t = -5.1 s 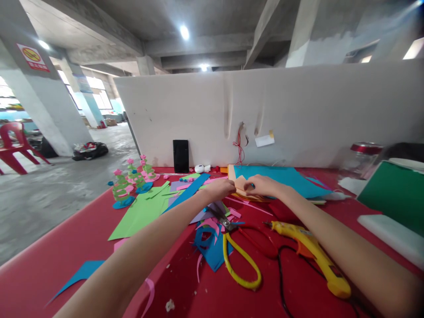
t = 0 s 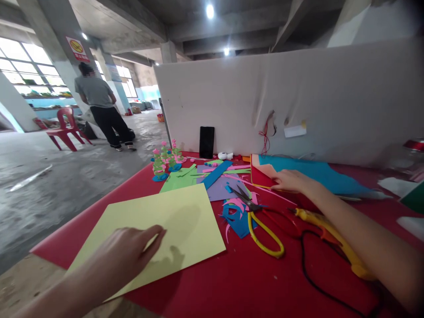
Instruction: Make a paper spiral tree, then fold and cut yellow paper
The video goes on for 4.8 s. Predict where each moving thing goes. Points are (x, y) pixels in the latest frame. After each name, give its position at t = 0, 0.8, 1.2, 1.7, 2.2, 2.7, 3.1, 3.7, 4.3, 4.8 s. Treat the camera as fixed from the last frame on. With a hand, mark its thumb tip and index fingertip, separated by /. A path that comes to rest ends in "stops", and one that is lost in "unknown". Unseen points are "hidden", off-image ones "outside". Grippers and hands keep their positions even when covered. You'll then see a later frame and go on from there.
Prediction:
left hand: (169, 232)/(171, 237) (254, 179)/(258, 179) (253, 179)/(256, 179) (251, 178)/(258, 178) (255, 172)/(256, 175) (250, 174)/(253, 174) (257, 185)/(255, 179) (253, 179)/(255, 180) (259, 175)/(256, 174) (265, 168)/(261, 168)
right hand: (271, 188)/(275, 184) (278, 182)/(273, 179) (283, 180)/(274, 179) (278, 185)/(277, 182) (273, 185)/(278, 183) (276, 182)/(275, 181) (276, 183)/(275, 181) (277, 183)/(274, 179) (282, 174)/(275, 162) (274, 179)/(273, 178)

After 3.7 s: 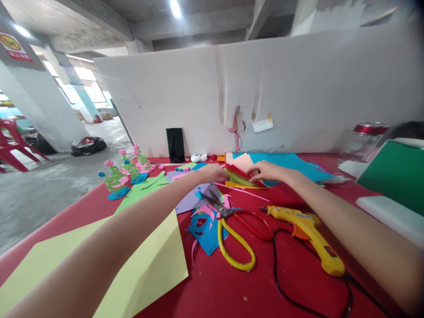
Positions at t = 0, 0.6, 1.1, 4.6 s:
large lime green paper sheet: (238, 178) (244, 177) (240, 173) (80, 300)
left hand: (226, 180)/(228, 181) (231, 175)/(228, 174) (235, 167)/(232, 168) outside
right hand: (249, 181)/(247, 177) (254, 171)/(246, 159) (246, 178)/(246, 176) (175, 226)/(172, 219)

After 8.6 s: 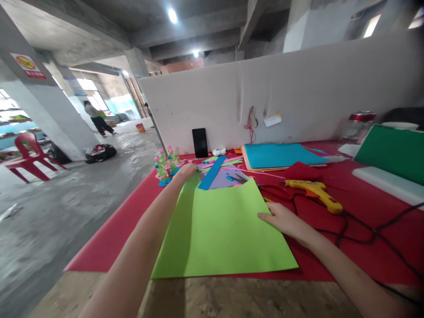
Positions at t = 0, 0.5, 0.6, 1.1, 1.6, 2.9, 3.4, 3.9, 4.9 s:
thin lime green paper strip: (215, 164) (217, 165) (217, 165) (206, 137) (215, 171) (221, 186) (216, 168) stops
left hand: (202, 171)/(201, 169) (202, 171)/(200, 170) (203, 169)/(200, 168) (192, 140)/(192, 140) (194, 172)/(194, 170) (194, 189)/(194, 188) (200, 167)/(201, 168) (224, 293)/(233, 257) (222, 286)/(234, 258)
right hand: (257, 215)/(254, 216) (257, 216)/(253, 216) (257, 217)/(254, 217) (258, 216)/(253, 216) (257, 216)/(252, 215) (257, 213)/(269, 227) (258, 213)/(265, 226) (259, 209)/(261, 215) (263, 206)/(265, 211)

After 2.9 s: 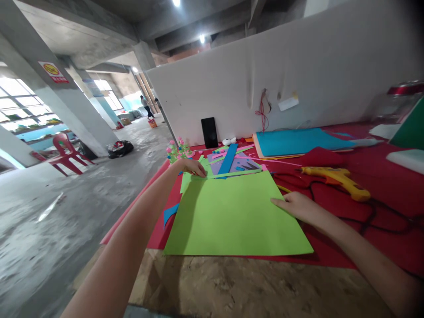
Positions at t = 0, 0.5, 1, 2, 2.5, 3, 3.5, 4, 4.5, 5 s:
pale yellow paper sheet: hidden hidden hidden (291, 209) (297, 199) (296, 181) (323, 154) (286, 187) (262, 208) (247, 196)
large lime green paper sheet: (233, 215) (232, 214) (236, 209) (231, 216) (232, 215) (229, 217) (223, 222) (221, 224) (202, 237) (233, 245)
thin lime green paper strip: (232, 174) (226, 157) (227, 157) (227, 157) (227, 157) (227, 157) (227, 157) (227, 157) (227, 157) hidden
left hand: (205, 177)/(205, 177) (210, 156)/(211, 157) (236, 269)/(244, 238) (234, 264)/(245, 240) (234, 267)/(244, 239) (232, 264)/(243, 239) (215, 230)/(223, 219) (172, 249)/(172, 232) (179, 237)/(188, 222) (195, 184)/(189, 169)
right hand: (270, 200)/(283, 213) (270, 200)/(278, 213) (272, 195)/(274, 202) (276, 191)/(278, 197) (284, 180)/(292, 188) (299, 159)/(302, 165) (365, 99)/(360, 99) unknown

